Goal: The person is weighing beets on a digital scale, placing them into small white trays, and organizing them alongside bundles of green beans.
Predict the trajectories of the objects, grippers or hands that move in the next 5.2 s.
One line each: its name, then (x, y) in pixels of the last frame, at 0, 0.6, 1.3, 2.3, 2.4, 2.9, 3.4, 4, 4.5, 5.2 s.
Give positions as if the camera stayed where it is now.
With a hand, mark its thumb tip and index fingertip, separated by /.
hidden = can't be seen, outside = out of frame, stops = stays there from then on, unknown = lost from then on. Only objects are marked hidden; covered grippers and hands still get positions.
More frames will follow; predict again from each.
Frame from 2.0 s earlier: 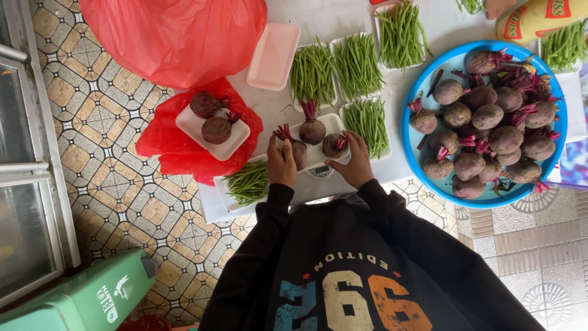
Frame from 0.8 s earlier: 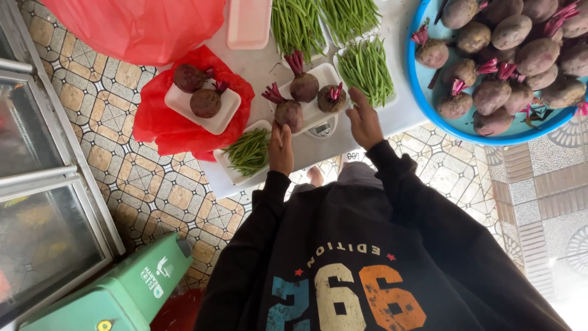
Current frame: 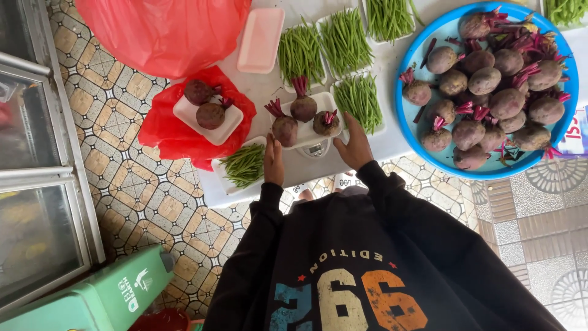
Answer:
small dark beet with short pink stems: (326, 123) (326, 123) (326, 125) (328, 121) (337, 119) (418, 129) (419, 118) stops
oval beet with red stem tuft: (417, 92) (417, 92) (417, 92) (417, 92) (417, 92) (417, 92) (417, 92) (417, 92) (417, 92) (424, 70)
left hand: (277, 139)/(269, 134) (274, 140)/(263, 133) (291, 133)/(267, 122) (292, 135)/(272, 121) (292, 136)/(271, 122) (293, 138)/(272, 123) (281, 129)/(271, 123) (289, 136)/(272, 123) (287, 136)/(270, 123) (287, 139)/(269, 126)
right hand: (334, 139)/(345, 111) (323, 143)/(345, 105) (317, 139)/(338, 105) (318, 134)/(337, 111) (324, 130)/(345, 113) (413, 125)/(433, 126) (404, 117)/(429, 112) (420, 117)/(440, 116) (441, 112)/(457, 109) (422, 75)/(429, 58)

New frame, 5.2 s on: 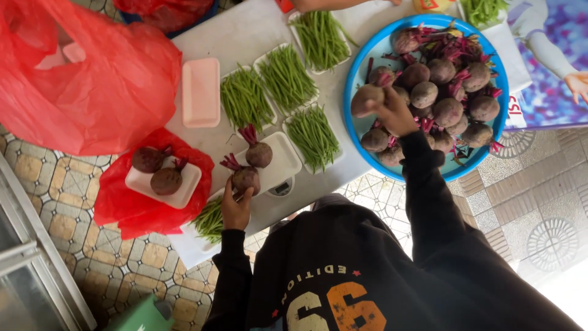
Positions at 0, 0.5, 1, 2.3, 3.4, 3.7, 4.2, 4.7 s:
oval beet with red stem tuft: (367, 99) (291, 160) stops
round beet with splayed stems: (245, 180) (246, 182) (246, 182) (232, 192) (379, 111) stops
large pale dusty beet: (424, 95) (424, 95) (424, 95) (424, 95) (422, 94) (424, 93) (446, 113) (393, 126)
left hand: (252, 189)/(232, 177) (253, 186)/(233, 176) (232, 183)/(229, 175) (216, 194)/(233, 183) (254, 179)/(248, 171) (252, 182)/(250, 175) (245, 182)/(245, 174) (247, 178)/(247, 171)
right hand: (367, 105)/(371, 86) (285, 162)/(298, 155) (285, 159)/(302, 145) (219, 185)/(216, 185) (396, 98)/(416, 83) (406, 102)/(435, 80) (463, 110)/(445, 110) (385, 132)/(396, 117)

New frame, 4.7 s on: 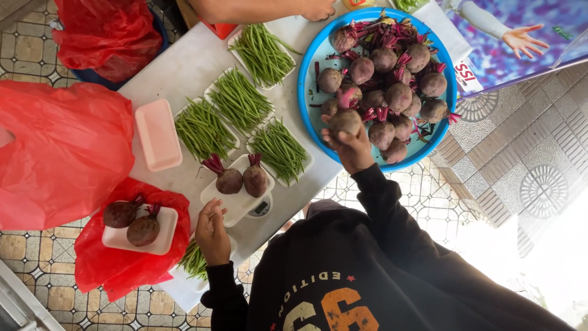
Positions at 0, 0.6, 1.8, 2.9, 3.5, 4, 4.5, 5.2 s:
large pale dusty beet: (345, 123) (392, 84) (346, 134) (263, 219) (287, 190) (280, 193) (277, 190) (277, 188)
purplish beet with long stem: (398, 97) (398, 97) (398, 97) (417, 87) (362, 159) (331, 164) (371, 126) (402, 128)
left hand: (216, 208)/(216, 200) (216, 208)/(216, 200) (242, 200)/(247, 183) (267, 212)/(259, 199) (279, 185)/(285, 172) (278, 189)/(274, 172) (272, 185)/(276, 179) (273, 184)/(275, 173)
right hand: (339, 131)/(346, 114) (376, 84)/(406, 74) (338, 131)/(342, 127) (435, 81)/(413, 75) (372, 146)/(361, 137) (336, 152)/(323, 151) (384, 118)/(373, 121) (395, 126)/(423, 113)

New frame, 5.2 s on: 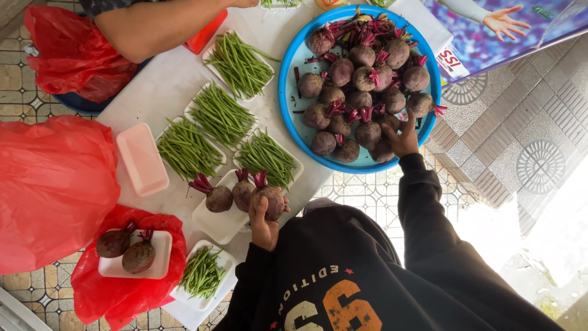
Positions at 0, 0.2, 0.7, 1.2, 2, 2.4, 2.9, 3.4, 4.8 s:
large pale dusty beet: (268, 202) (270, 204) (269, 203) (265, 203) (261, 213) (262, 214) (261, 216) (264, 211) (258, 232)
purplish beet with long stem: (390, 125) (401, 123) (412, 131) stops
round beet with bright pink stems: (368, 134) (368, 134) (368, 134) (368, 134) hidden hidden (370, 133) (388, 119) (368, 134)
left hand: (264, 198)/(265, 186) (264, 199)/(265, 187) (264, 198)/(266, 185) (261, 199)/(259, 187) (255, 209)/(254, 195) (255, 210)/(254, 195) (255, 213)/(253, 198) (257, 206)/(263, 200) (255, 234)/(250, 215)
right hand: (383, 124)/(410, 109) (408, 124)/(417, 110) (423, 108)/(420, 118) (406, 124)/(421, 118) (350, 134)/(344, 117) (349, 129)/(340, 117) (358, 139)/(348, 107) (409, 113)/(370, 110) (353, 50)/(390, 23)

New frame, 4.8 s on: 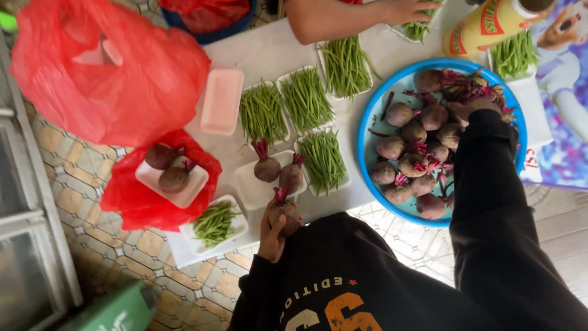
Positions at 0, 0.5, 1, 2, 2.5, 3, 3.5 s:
large pale dusty beet: (285, 217) (282, 217) (292, 225) (386, 134) (382, 120) (376, 131) (376, 131)
round brown beet: (459, 112) (482, 105) (415, 180) hidden hidden hidden hidden
tapered brown beet with magenta stems: (494, 127) (494, 127) (494, 127) (492, 128) (470, 128) (301, 178) (250, 196)
left hand: (284, 217)/(284, 198) (276, 213)/(282, 198) (291, 220)/(300, 206) (404, 135)/(379, 116) (390, 124)/(376, 120) (300, 228)/(301, 225) (258, 239)/(263, 242)
right hand: (448, 104)/(495, 98) (513, 104)/(482, 91) (433, 176)/(431, 153) (452, 144)/(478, 125) (492, 127)/(482, 127) (298, 180)/(304, 154) (248, 201)/(245, 178)

